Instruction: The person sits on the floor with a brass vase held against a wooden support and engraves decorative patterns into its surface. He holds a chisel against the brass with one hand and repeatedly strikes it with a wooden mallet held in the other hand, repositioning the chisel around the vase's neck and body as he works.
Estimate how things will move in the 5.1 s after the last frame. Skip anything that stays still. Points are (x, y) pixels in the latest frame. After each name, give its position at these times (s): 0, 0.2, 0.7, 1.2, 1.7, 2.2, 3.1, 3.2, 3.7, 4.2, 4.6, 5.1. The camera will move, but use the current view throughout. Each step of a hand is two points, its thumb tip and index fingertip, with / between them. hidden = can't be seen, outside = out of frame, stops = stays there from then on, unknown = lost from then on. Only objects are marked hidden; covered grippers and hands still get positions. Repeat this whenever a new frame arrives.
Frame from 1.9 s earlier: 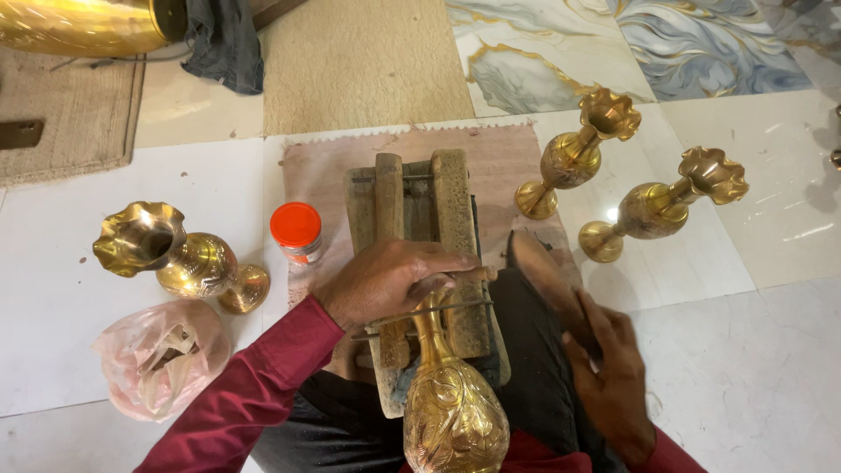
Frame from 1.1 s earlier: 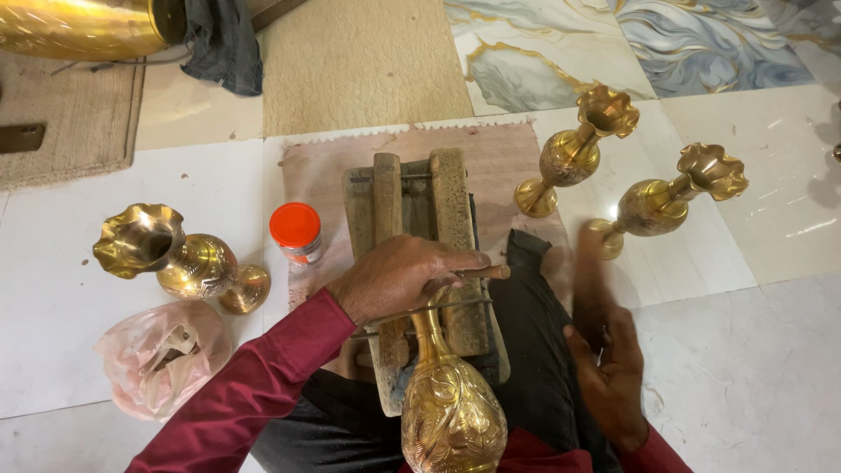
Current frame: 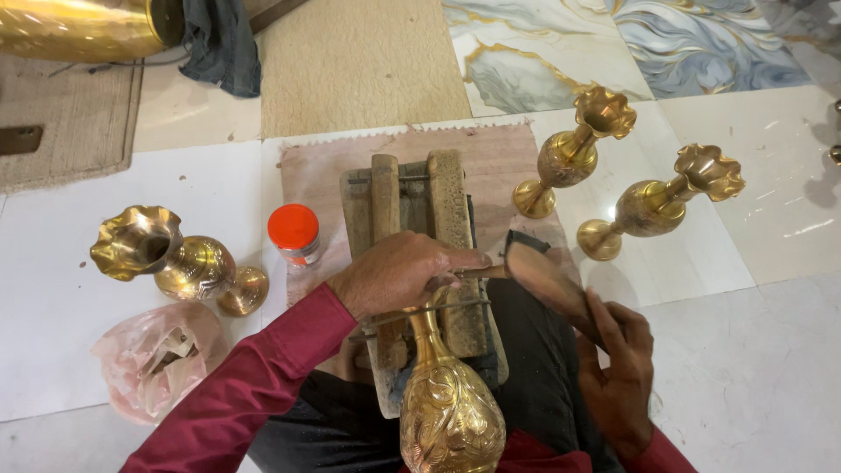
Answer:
wooden mallet: (561, 294) (560, 298) (560, 301) (617, 310) (570, 299) (513, 319) (529, 329) (551, 309) (612, 309) (529, 324) (562, 286) (552, 270)
metal engraving chisel: (478, 272) (476, 272) (478, 273) (483, 274) (446, 239) (449, 245) (487, 265) (488, 268) (486, 262) (470, 262) (471, 264) (465, 253)
left hand: (454, 287)/(487, 262) (451, 283)/(488, 261) (458, 284)/(491, 261) (457, 288)/(494, 263) (446, 252)/(468, 229) (440, 272)/(464, 231) (457, 280)/(499, 256) (455, 280)/(500, 259) (453, 271)/(492, 252) (442, 282)/(479, 248) (438, 282)/(481, 252) (442, 270)/(470, 238)
right hand: (582, 336)/(602, 300) (576, 343)/(596, 302) (577, 346)/(597, 305) (582, 344)/(594, 315) (560, 347)/(578, 305) (518, 367)/(525, 314) (538, 365)/(544, 316) (546, 360)/(566, 313) (583, 338)/(614, 294) (535, 351)/(533, 301) (566, 328)/(582, 284) (579, 317)/(584, 272)

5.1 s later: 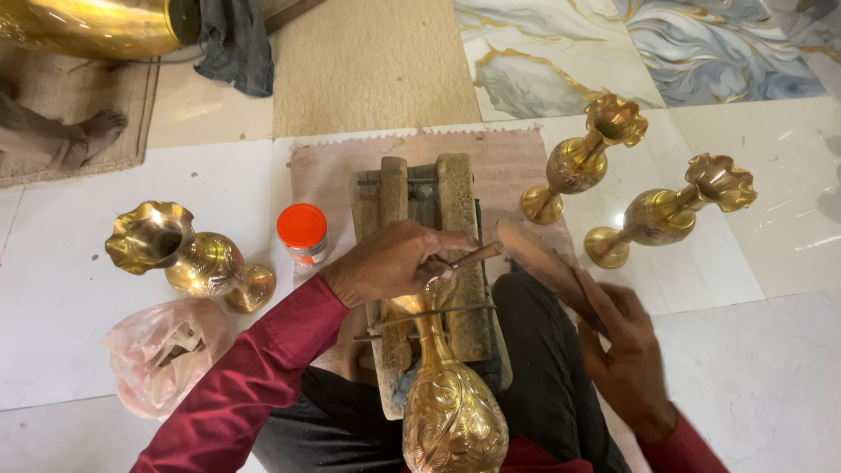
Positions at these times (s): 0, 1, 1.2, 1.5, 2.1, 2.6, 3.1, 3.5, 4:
wooden mallet: (559, 276) (552, 272) (550, 265) (546, 264) (564, 256) (584, 257) (520, 275) (522, 244) (531, 253)
metal engraving chisel: (472, 256) (458, 266) (454, 263) (449, 261) (445, 270) (432, 267) (415, 274) (409, 278) (404, 279)
left hand: (448, 273)/(477, 242) (436, 275)/(466, 250) (430, 271)/(462, 247) (428, 279)/(456, 250) (421, 281)/(446, 259) (418, 284)/(437, 260) (407, 288)/(419, 266) (404, 293)/(420, 275) (403, 287)/(410, 273)
right hand: (584, 325)/(590, 279) (581, 305)/(590, 263) (586, 303)/(593, 263) (584, 311)/(575, 262) (576, 298)/(577, 249) (577, 288)/(568, 247) (562, 301)/(526, 257) (558, 283)/(541, 234) (554, 281)/(531, 234)

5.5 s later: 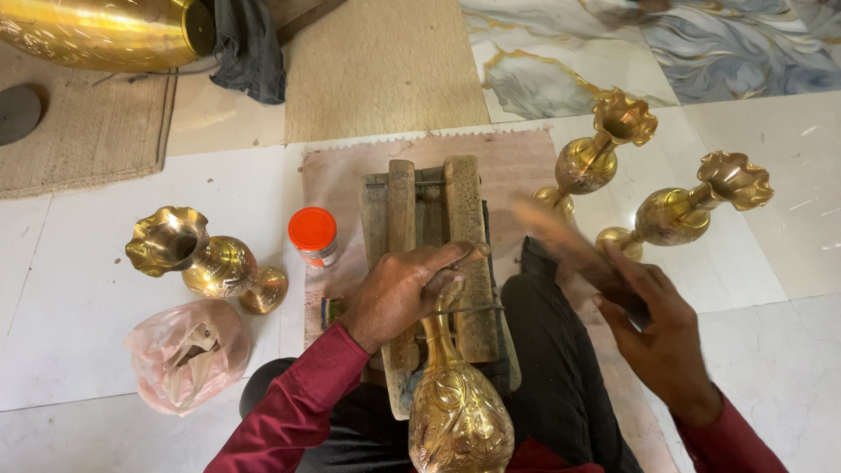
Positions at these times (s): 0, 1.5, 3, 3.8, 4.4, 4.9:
wooden mallet: (581, 256) (571, 264) (551, 247) (551, 253) (600, 233) (551, 264)
metal engraving chisel: (461, 260) (470, 260) (446, 260) (443, 263) (453, 259) (442, 259)
left hand: (460, 279)/(468, 246) (460, 283)/(476, 249) (441, 279)/(449, 247) (446, 280)/(458, 246) (447, 279)/(464, 247) (441, 279)/(454, 248)
right hand: (599, 305)/(605, 248) (602, 303)/(616, 260) (596, 279)/(587, 230) (591, 279)/(593, 236) (596, 285)/(600, 234) (583, 305)/(569, 254)

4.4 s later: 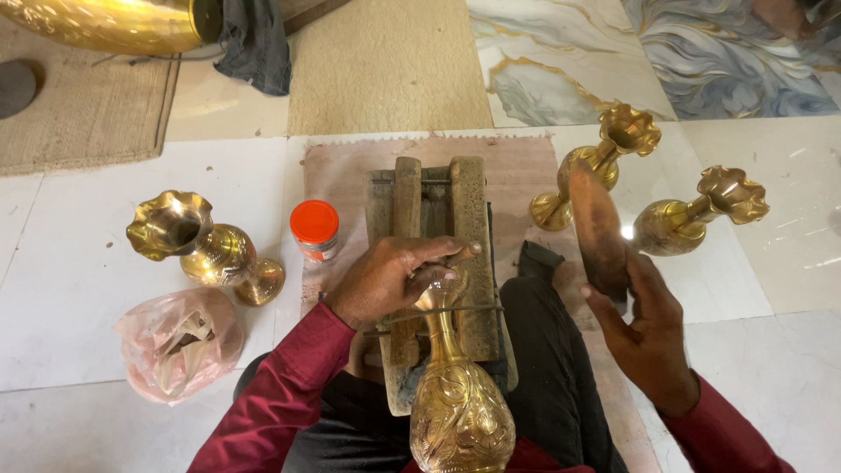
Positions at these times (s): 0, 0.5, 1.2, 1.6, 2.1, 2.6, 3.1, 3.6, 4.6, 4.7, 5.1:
wooden mallet: (601, 239) (550, 268) (534, 238) (539, 240) (547, 239) (535, 249) (533, 246) (529, 255) (491, 240) (510, 242) (498, 244)
metal engraving chisel: (455, 259) (443, 258) (423, 265) (426, 267) (429, 268) (424, 268) (432, 261) (407, 273) (402, 276) (400, 279) (398, 281)
left hand: (447, 279)/(466, 247) (441, 278)/(455, 247) (433, 280)/(433, 256) (437, 280)/(438, 257) (434, 282)/(436, 259) (435, 281)/(441, 260) (434, 278)/(440, 256) (416, 281)/(410, 263) (417, 282)/(420, 266) (416, 282)/(419, 266) (416, 282)/(411, 267)
right hand: (594, 290)/(601, 240) (580, 311)/(569, 259) (581, 271)/(562, 219) (581, 272)/(568, 219) (585, 272)/(564, 234) (587, 270)/(570, 230) (591, 280)/(568, 236) (562, 286)/(531, 239) (561, 262)/(510, 219) (566, 261)/(511, 228) (561, 259)/(511, 232)

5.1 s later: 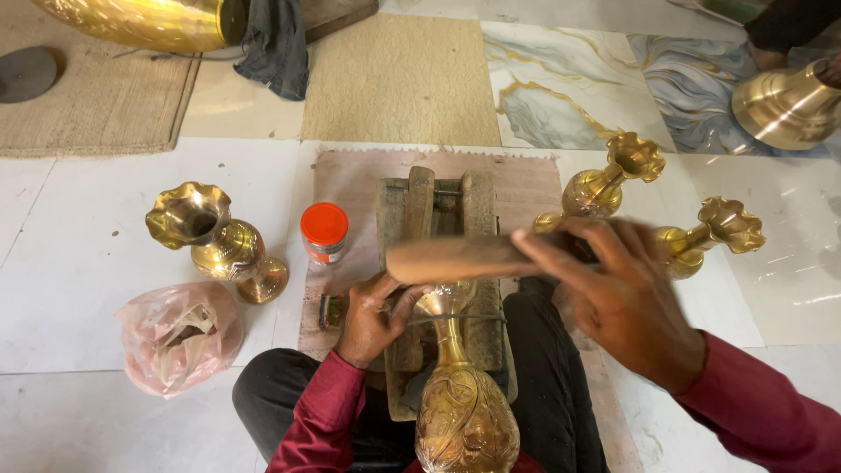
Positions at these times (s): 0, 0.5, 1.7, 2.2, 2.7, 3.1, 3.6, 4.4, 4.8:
wooden mallet: (506, 256) (518, 253) (527, 269) (520, 242) (485, 247) (485, 247) (446, 251) (484, 254) (496, 251)
metal engraving chisel: (402, 288) (405, 285) (400, 285) (398, 287) (391, 298) (390, 302) (392, 293) (383, 310) (384, 306)
left hand: (420, 290)/(416, 275) (421, 291)/(426, 274) (409, 292)/(404, 277) (411, 294)/(403, 279) (410, 294)/(403, 280) (410, 296)/(403, 281) (411, 295)/(406, 282) (411, 297)/(407, 282) (405, 299)/(405, 285)
right hand: (567, 276)/(521, 245) (573, 274)/(528, 239) (563, 295)/(522, 253) (559, 278)/(505, 230) (531, 263)/(463, 241) (517, 263)/(452, 243) (522, 265)/(461, 233) (531, 267)/(471, 246) (532, 260)/(477, 246)

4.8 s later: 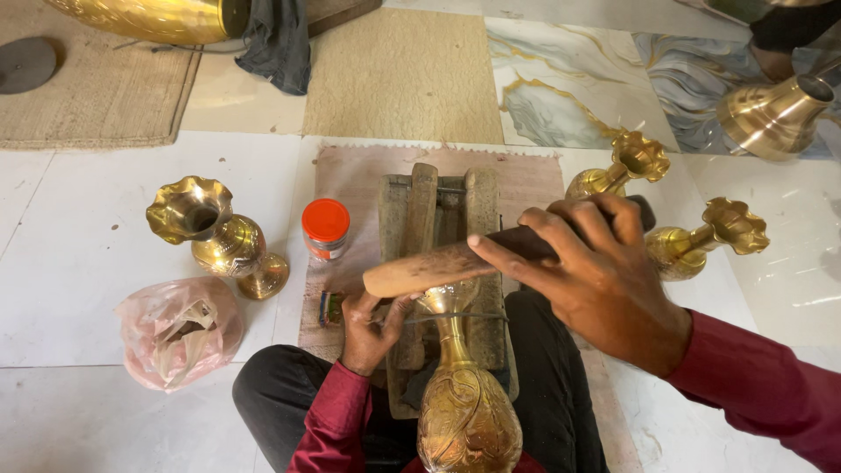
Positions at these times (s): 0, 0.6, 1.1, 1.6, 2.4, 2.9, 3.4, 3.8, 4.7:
wooden mallet: (499, 250) (492, 262) (521, 298) (539, 299) (599, 211) (604, 208) (587, 221) (595, 207) (556, 218)
metal engraving chisel: (385, 304) (383, 302) (381, 265) (451, 247) (464, 247) (462, 247) (460, 244) (458, 244) (453, 245)
left hand: (406, 296)/(407, 282) (402, 298)/(405, 289) (402, 268)/(390, 255) (446, 265)/(461, 229) (455, 268)/(474, 231) (457, 265)/(476, 227) (451, 266)/(464, 223) (451, 265)/(468, 227) (445, 267)/(461, 226)
right hand: (535, 259)/(481, 245) (535, 266)/(501, 237) (547, 333)/(542, 284) (559, 345)/(553, 294) (607, 270)/(601, 212) (608, 271)/(607, 209) (606, 263)/(591, 210) (605, 260)/(603, 202) (606, 258)/(588, 201)

